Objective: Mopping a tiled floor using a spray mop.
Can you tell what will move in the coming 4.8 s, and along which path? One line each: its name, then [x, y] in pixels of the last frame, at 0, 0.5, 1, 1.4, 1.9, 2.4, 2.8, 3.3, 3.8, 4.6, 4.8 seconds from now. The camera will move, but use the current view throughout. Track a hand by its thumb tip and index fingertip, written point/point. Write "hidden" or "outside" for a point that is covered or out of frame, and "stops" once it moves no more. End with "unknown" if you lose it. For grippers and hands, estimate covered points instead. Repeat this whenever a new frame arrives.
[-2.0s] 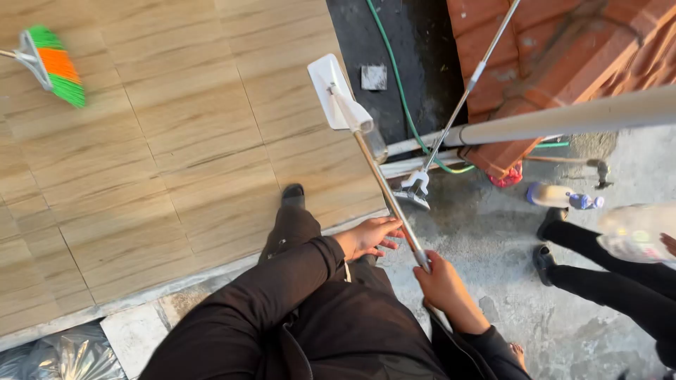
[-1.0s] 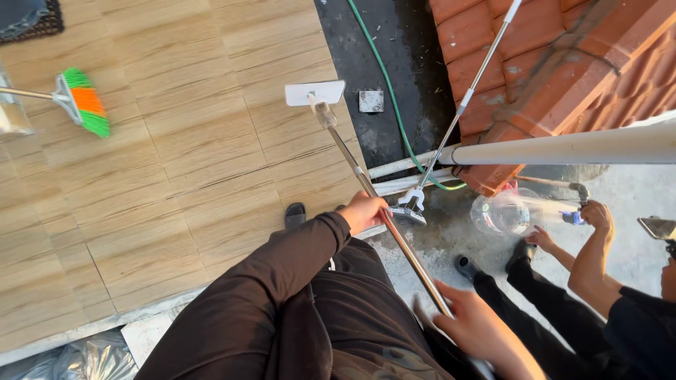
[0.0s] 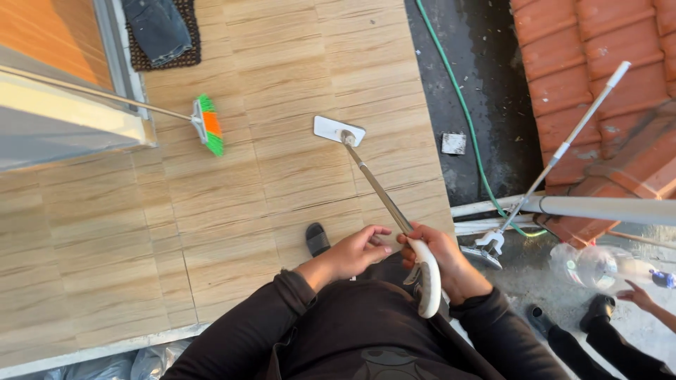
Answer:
white flat spray mop with metal pole: [363, 167] [314, 111] [287, 36] [273, 77] [241, 137] [194, 145] [214, 108] [323, 81] [347, 65] [195, 113] [271, 122]
left hand: [388, 249]/[392, 231] [338, 205]/[321, 162] [271, 53]/[285, 47] [209, 117]/[236, 112] [176, 209]/[193, 206] [106, 212]/[152, 195] [79, 160]/[122, 129] [224, 127]/[251, 112] [271, 108]/[284, 89] [49, 137]/[89, 121] [156, 150]/[184, 135]
right hand: [414, 232]/[404, 226] [331, 154]/[321, 173] [298, 56]/[282, 74] [242, 132]/[271, 136] [151, 233]/[195, 219] [102, 202]/[126, 186] [173, 149]/[168, 151] [264, 118]/[293, 123] [295, 93]/[305, 102] [122, 121]/[163, 136] [210, 138]/[245, 146]

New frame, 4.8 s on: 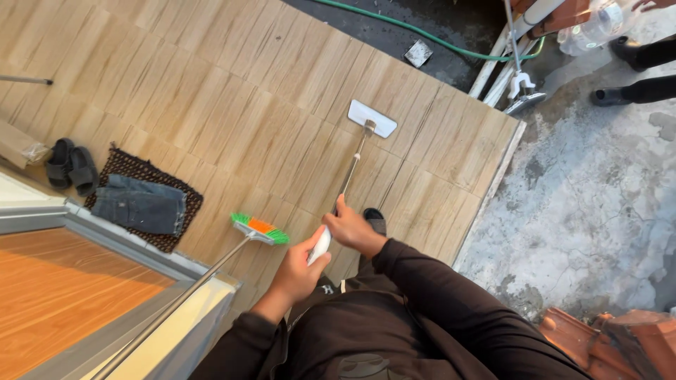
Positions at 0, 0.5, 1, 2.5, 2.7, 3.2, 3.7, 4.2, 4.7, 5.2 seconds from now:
white flat spray mop with metal pole: [357, 157] [419, 92] [385, 221] [432, 204] [403, 268] [445, 220] [503, 151] [459, 279] [465, 279] [540, 187]
left hand: [329, 256]/[324, 229] [421, 180]/[408, 158] [344, 334]/[336, 296] [412, 309]/[400, 279] outside/[359, 352] [419, 322]/[410, 291] [508, 241]/[492, 216] outside/[407, 352] outside/[416, 357] [549, 279]/[531, 256]
right hand: [325, 217]/[343, 198] [401, 151]/[403, 156] [339, 282]/[357, 262] [397, 265]/[410, 241] [358, 332]/[376, 298] [404, 277]/[419, 253] [477, 209]/[479, 200] [408, 341]/[421, 320] [412, 328]/[413, 322] [513, 230]/[512, 234]

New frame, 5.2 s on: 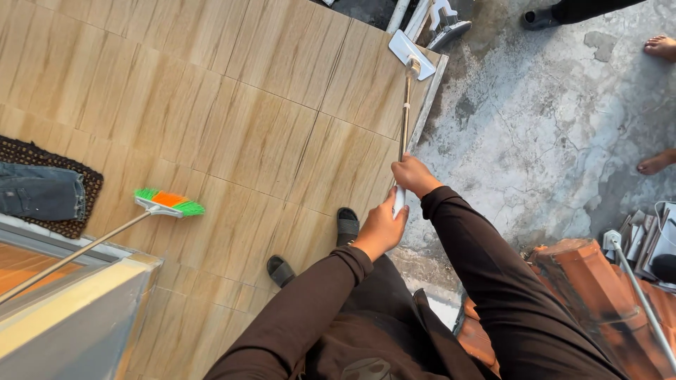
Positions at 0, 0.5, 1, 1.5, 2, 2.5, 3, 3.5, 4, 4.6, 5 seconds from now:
white flat spray mop with metal pole: [406, 107] [354, 205] [327, 246] [402, 117] [372, 157] [264, 331] [324, 290] [336, 284] outside outside [319, 330]
left hand: [404, 206]/[393, 184] [300, 318]/[304, 291] [261, 363]/[265, 337] [378, 212]/[371, 197] [326, 256]/[329, 239] outside outside outside/[303, 366] outside outside outside
right hand: [394, 162]/[400, 167] [310, 265]/[327, 256] [282, 307]/[305, 279] [377, 173]/[391, 158] [334, 213]/[351, 194] outside/[237, 364] [294, 341]/[322, 315] [314, 333]/[326, 316] outside outside [304, 361]/[320, 334]

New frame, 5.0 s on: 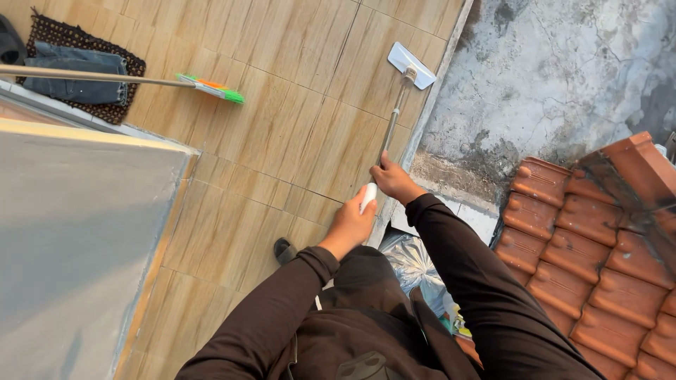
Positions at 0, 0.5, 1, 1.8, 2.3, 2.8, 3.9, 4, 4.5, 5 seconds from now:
white flat spray mop with metal pole: [396, 112] [320, 219] [262, 279] [343, 105] [243, 226] [218, 207] [192, 203] [177, 226] [205, 101] [224, 39]
left hand: [375, 202]/[367, 187] [264, 341]/[265, 315] outside/[207, 374] [316, 193]/[312, 179] [183, 353]/[190, 329] [180, 328]/[186, 295] [131, 350]/[125, 322] [121, 374]/[116, 344] [193, 206]/[185, 182] [195, 136]/[195, 127]
right hand: [373, 168]/[385, 154] [272, 293]/[297, 259] [211, 354]/[246, 311] [321, 171]/[333, 148] [201, 312]/[223, 278] [197, 281]/[205, 252] [157, 300]/[172, 282] [134, 328]/[157, 303] [221, 179]/[226, 164] [222, 127]/[227, 115]

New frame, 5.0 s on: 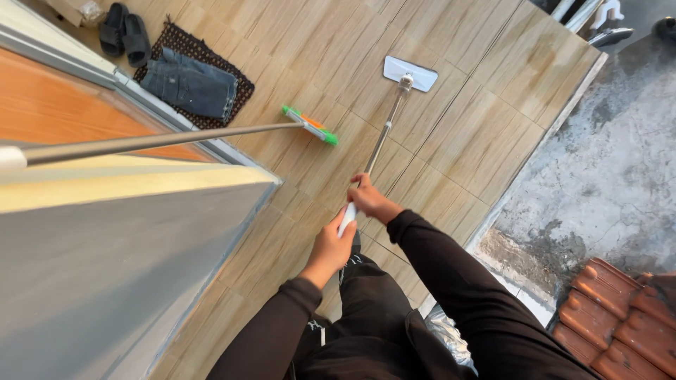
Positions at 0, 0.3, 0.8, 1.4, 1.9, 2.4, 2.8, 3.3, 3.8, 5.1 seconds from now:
white flat spray mop with metal pole: [388, 126] [352, 194] [269, 326] [269, 289] [238, 238] [257, 280] [225, 317] outside [305, 309] outside
left hand: [354, 223]/[346, 207] [305, 319]/[300, 296] outside outside [237, 370]/[223, 344] outside outside outside outside outside
right hand: [349, 194]/[352, 181] [308, 277]/[315, 260] outside [250, 354]/[256, 331] [241, 299]/[243, 278] [253, 346]/[259, 321] [215, 370]/[224, 343] outside [268, 358]/[278, 335] outside

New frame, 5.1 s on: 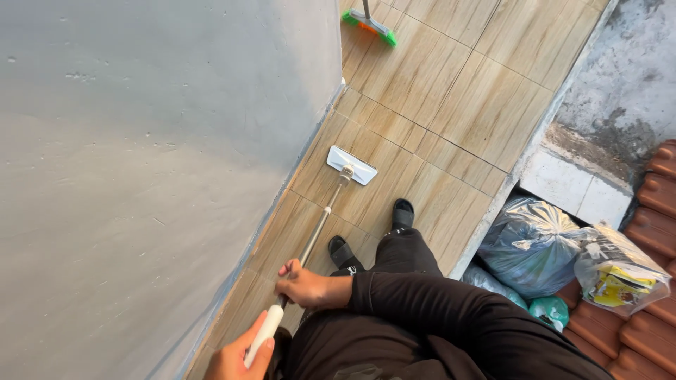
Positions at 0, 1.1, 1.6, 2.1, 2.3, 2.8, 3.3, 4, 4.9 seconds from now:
white flat spray mop with metal pole: [327, 211] [310, 212] [343, 165] [353, 219] [395, 181] [439, 164] [427, 253] [392, 309] [473, 239]
left hand: [269, 341]/[263, 315] [279, 354]/[272, 320] [316, 272]/[310, 252] [291, 341]/[288, 316] [359, 283]/[354, 264] [418, 266]/[407, 248] [397, 366]/[383, 331] outside [431, 338]/[426, 321]
right hand: [275, 288]/[281, 274] [280, 292]/[285, 277] [318, 224]/[322, 215] [301, 286]/[311, 274] [359, 234]/[359, 227] [409, 237]/[403, 235] [386, 320]/[382, 315] outside/[340, 365] [427, 308]/[418, 302]

